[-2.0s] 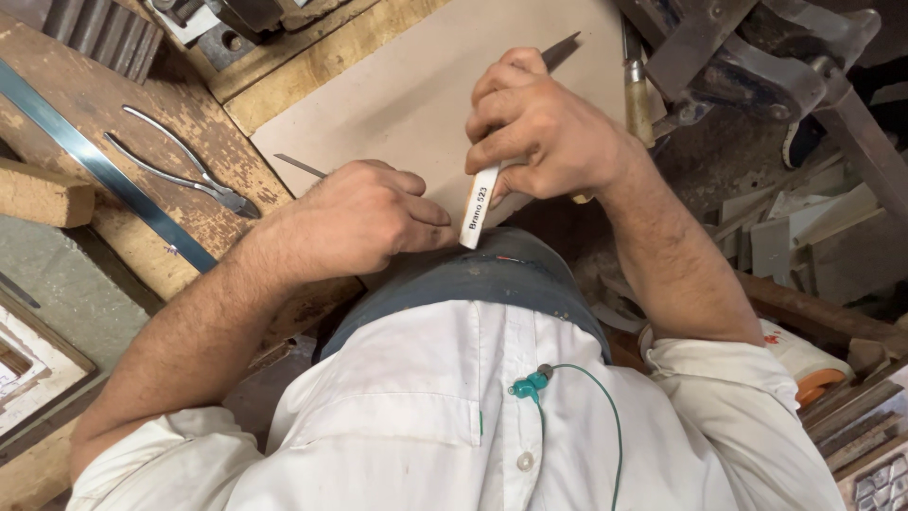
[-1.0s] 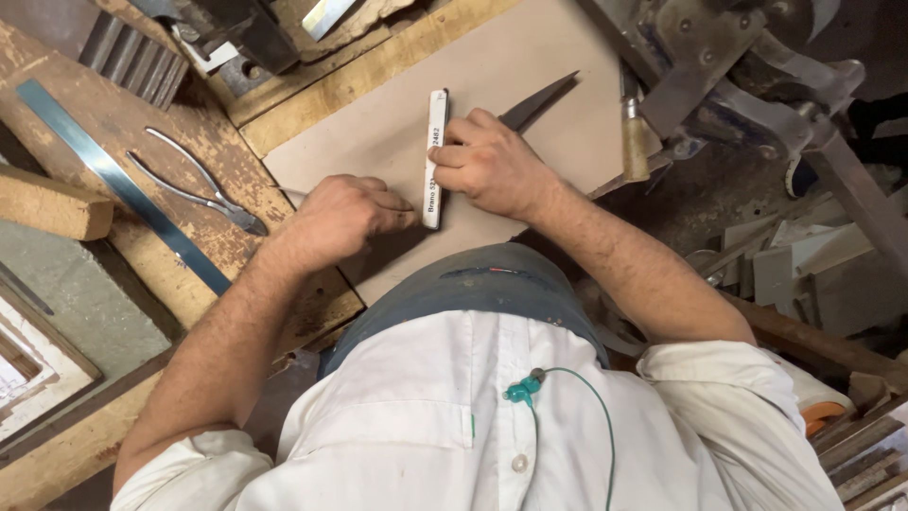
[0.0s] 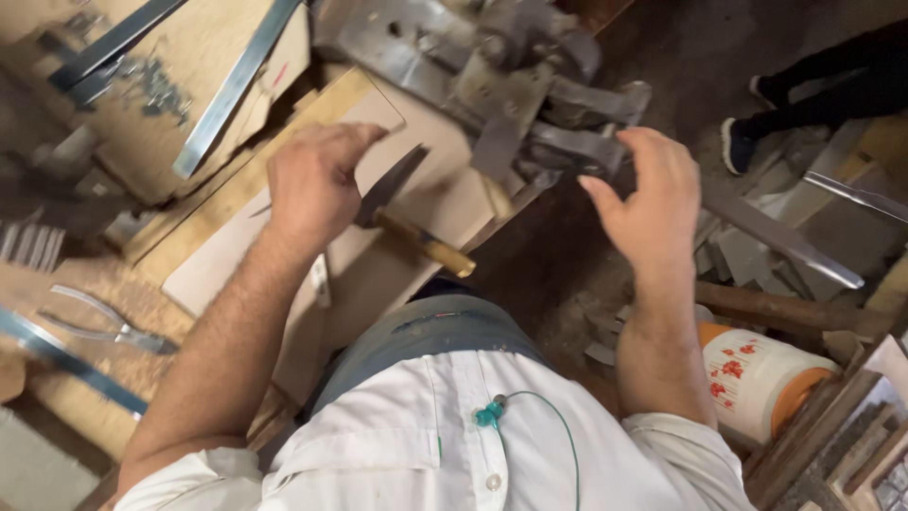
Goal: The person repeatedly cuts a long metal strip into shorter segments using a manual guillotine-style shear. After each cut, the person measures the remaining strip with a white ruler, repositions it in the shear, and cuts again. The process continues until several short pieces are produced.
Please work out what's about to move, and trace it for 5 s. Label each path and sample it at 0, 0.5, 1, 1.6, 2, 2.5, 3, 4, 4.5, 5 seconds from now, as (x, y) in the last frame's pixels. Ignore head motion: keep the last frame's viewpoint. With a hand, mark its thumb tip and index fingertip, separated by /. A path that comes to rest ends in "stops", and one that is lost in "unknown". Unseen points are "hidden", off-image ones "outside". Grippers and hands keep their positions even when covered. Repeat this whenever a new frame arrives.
white labelled wooden template block: (321, 270) (321, 270) (321, 270) hidden hidden hidden hidden (287, 267) (297, 320) (320, 308)
thin dark bent steel strip: (267, 209) outside (335, 11) (335, 17) (333, 23) (322, 53) (315, 59) (287, 300) (275, 310) (301, 275)
long steel shear lever: (745, 217) (716, 222) (763, 250) (768, 268) (775, 272) (756, 276) (751, 268) (720, 187) stops
left hand: (341, 165)/(381, 134) (351, 82)/(379, 42) (368, 85)/(380, 50) (378, 83)/(384, 46) (370, 92)/(385, 52) (374, 97)/(386, 57) (367, 94)/(382, 56) (308, 341)/(272, 316) (298, 349)/(267, 333) (301, 322)/(286, 301)
right hand: (581, 184)/(616, 141) (639, 220)/(674, 209) (671, 232)/(698, 229) (677, 255)/(689, 238) (679, 252)/(692, 241) (675, 259)/(683, 249) (664, 254)/(679, 239) (353, 255)/(296, 207) (349, 291)/(338, 276) (382, 290)/(371, 273)

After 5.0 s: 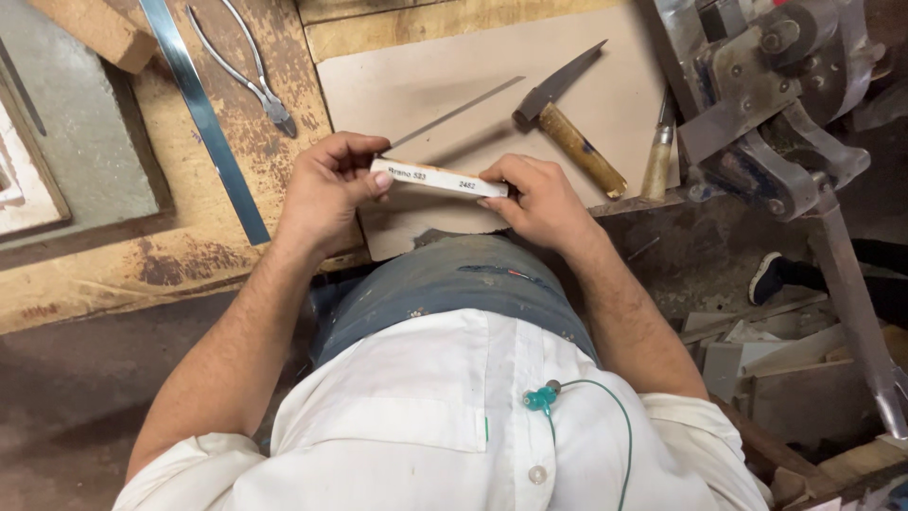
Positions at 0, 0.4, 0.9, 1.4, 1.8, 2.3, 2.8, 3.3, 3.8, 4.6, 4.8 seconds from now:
white labelled wooden template block: (440, 179) (475, 188) (495, 192) (510, 183) (468, 124) stops
thin dark bent steel strip: (418, 132) (464, 137) (469, 131) (491, 86) outside outside outside outside outside outside outside
long steel shear lever: (861, 319) (861, 319) (861, 319) (861, 319) (861, 319) (883, 388) (838, 368) (871, 401) (877, 401) (865, 288) (865, 288)
wooden-handled hammer: (569, 138) (569, 138) (569, 138) (569, 138) (569, 138) (569, 138) (569, 138) (569, 138) (569, 138) (569, 138) (546, 83)
left hand: (390, 178)/(387, 146) (408, 175)/(417, 137) (421, 159)/(427, 163) (467, 148)/(457, 125) (617, 42)/outside outside outside outside outside outside outside
right hand: (485, 202)/(487, 179) (514, 213)/(522, 194) (513, 214)/(521, 189) (525, 207)/(537, 173) (768, 243)/(826, 236) (798, 317)/(821, 321) (766, 310)/(781, 317) (793, 319)/(803, 317) (796, 324)/(803, 321) (772, 192)/(817, 188) (573, 144)/(590, 117)

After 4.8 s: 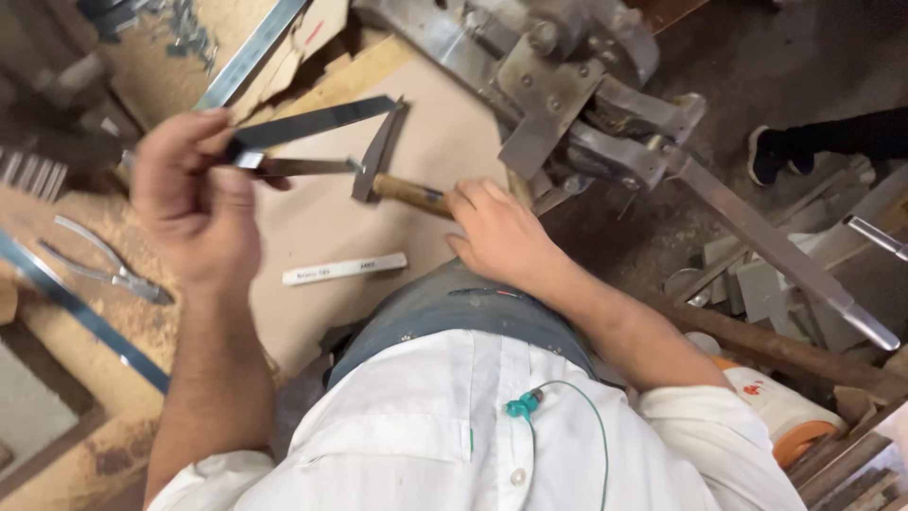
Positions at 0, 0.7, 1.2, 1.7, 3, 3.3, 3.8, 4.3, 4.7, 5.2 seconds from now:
white labelled wooden template block: (345, 268) (353, 277) (351, 276) (358, 277) (373, 262) (373, 265) (378, 261) (339, 250) stops
thin dark bent steel strip: (291, 139) (301, 280) (351, 257) (360, 248) (365, 244) (369, 240) (410, 283) (432, 92) outside outside
long steel shear lever: (783, 250) (783, 250) (783, 250) (783, 250) (783, 250) (783, 250) (783, 250) (783, 250) (754, 248) (768, 275)
wooden-handled hammer: (409, 193) (423, 170) stops
left hand: (238, 166)/(222, 134) (277, 313)/(252, 287) (333, 302)/(311, 275) (326, 291)/(319, 271) (333, 286)/(314, 259) (343, 295)/(336, 262) (389, 309)/(387, 274) (445, 125)/(433, 73) (433, 22)/outside (434, 23)/outside
right hand: (451, 228)/(455, 203) (409, 274)/(396, 247) (403, 270)/(395, 251) (410, 271)/(402, 257) (413, 260)/(402, 241) (401, 261)/(387, 261) (415, 270)/(403, 260) (578, 195)/(601, 173) (679, 216)/(708, 222) (690, 246)/(713, 247)

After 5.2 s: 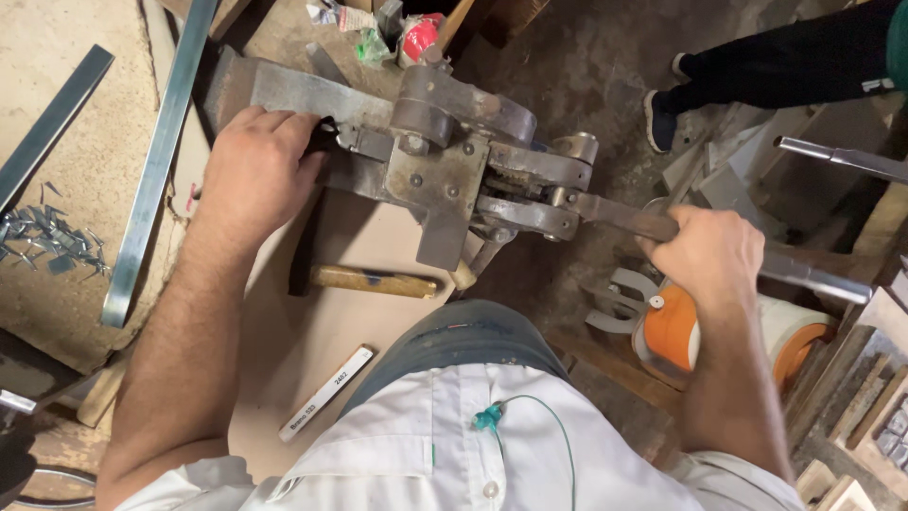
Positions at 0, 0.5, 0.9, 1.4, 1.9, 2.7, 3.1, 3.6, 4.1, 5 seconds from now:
white labelled wooden template block: (326, 393) (326, 393) (326, 393) (326, 393) (326, 393) (326, 393) (367, 402) (420, 360) (402, 344) (374, 368)
thin dark bent steel strip: (324, 129) (326, 133) (324, 137) (316, 149) (291, 289) (307, 379) (269, 363) (299, 366) (315, 371) (374, 347)
long steel shear lever: (724, 247) (742, 253) (744, 260) (724, 261) (702, 189) stops
left hand: (317, 159)/(312, 124) (319, 163)/(314, 129) (318, 162)/(309, 128) (313, 167)/(303, 135) (299, 314)/(277, 286) (290, 399)/(277, 391) (283, 395)/(258, 372) (267, 395)/(216, 367) (265, 407)/(262, 383) (353, 393)/(338, 378)
right hand: (643, 242)/(666, 232) (648, 241)/(665, 233) (655, 253)/(673, 240) (640, 248)/(659, 238) (578, 256)/(606, 238) (419, 371)/(419, 360) (406, 368)/(390, 355) (463, 352)/(460, 339) (445, 328)/(438, 315) (419, 330)/(410, 314)

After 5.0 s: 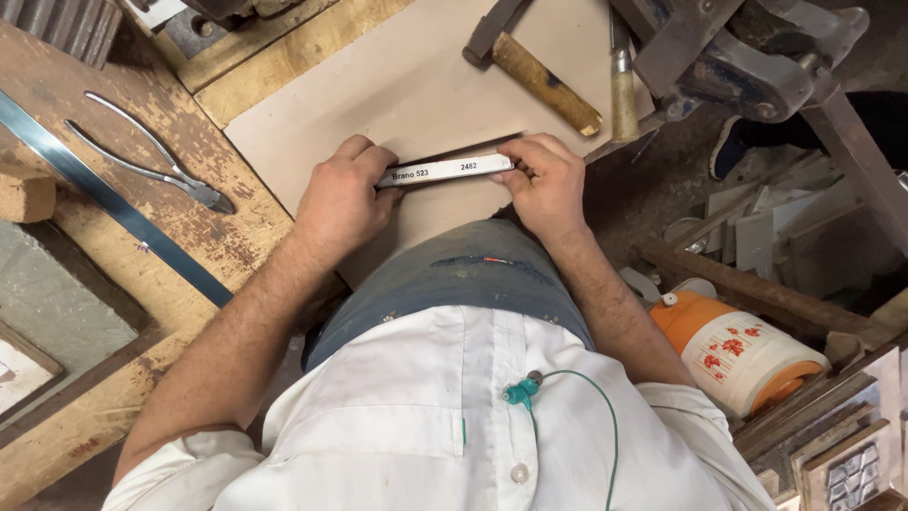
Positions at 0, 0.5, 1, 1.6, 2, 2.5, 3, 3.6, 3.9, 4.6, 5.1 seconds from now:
white labelled wooden template block: (445, 170) (442, 166) (439, 178) (460, 173) (468, 183) (481, 205) (398, 127) stops
thin dark bent steel strip: (447, 156) (442, 149) (440, 157) (460, 146) (465, 154) (425, 122) outside outside outside outside outside
long steel shear lever: (877, 185) (877, 185) (877, 185) (877, 185) (877, 185) (877, 185) (877, 185) (842, 264) (865, 277) (858, 267) (872, 275)
left hand: (397, 190)/(392, 164) (394, 186)/(386, 154) (381, 177)/(361, 143) (378, 159)/(386, 156) (387, 172)/(391, 169) (384, 157)/(378, 149) outside outside outside outside outside
right hand: (497, 171)/(503, 146) (494, 174)/(501, 147) (499, 179)/(505, 158) (514, 175)/(529, 157) (510, 181)/(529, 158) (514, 188)/(528, 167) (663, 136)/(707, 112) (762, 199)/(798, 201) (776, 208)/(803, 211) (780, 210)/(800, 203) (789, 217)/(801, 205)

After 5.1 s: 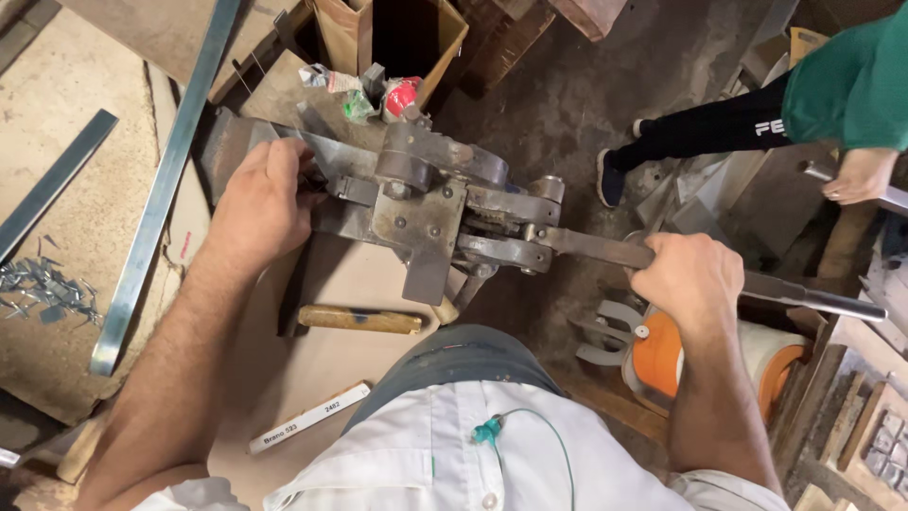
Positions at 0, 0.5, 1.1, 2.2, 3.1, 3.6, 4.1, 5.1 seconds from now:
white labelled wooden template block: (311, 417) (311, 417) (311, 417) (327, 397) (330, 384) (328, 384) (351, 370) (317, 379)
thin dark bent steel strip: (295, 131) (285, 137) (238, 211) (306, 391) (315, 373) (304, 366) (268, 415) (272, 201)
long steel shear lever: (719, 274) (689, 271) (638, 245) (638, 245) (638, 245) (638, 245) (638, 245) (660, 249)
left hand: (307, 196)/(300, 152) (313, 196)/(300, 153) (314, 264)/(286, 261) (256, 423)/(278, 422) (265, 400)/(281, 404) (255, 395)/(272, 400) (207, 397)/(247, 399) (282, 221)/(260, 192)
right hand: (632, 269)/(638, 251) (628, 270)/(632, 256) (501, 267)/(517, 236) (339, 394)/(322, 385) (338, 384)/(323, 378) (340, 385)/(327, 373) (348, 392)/(335, 362) (599, 256)/(621, 224)

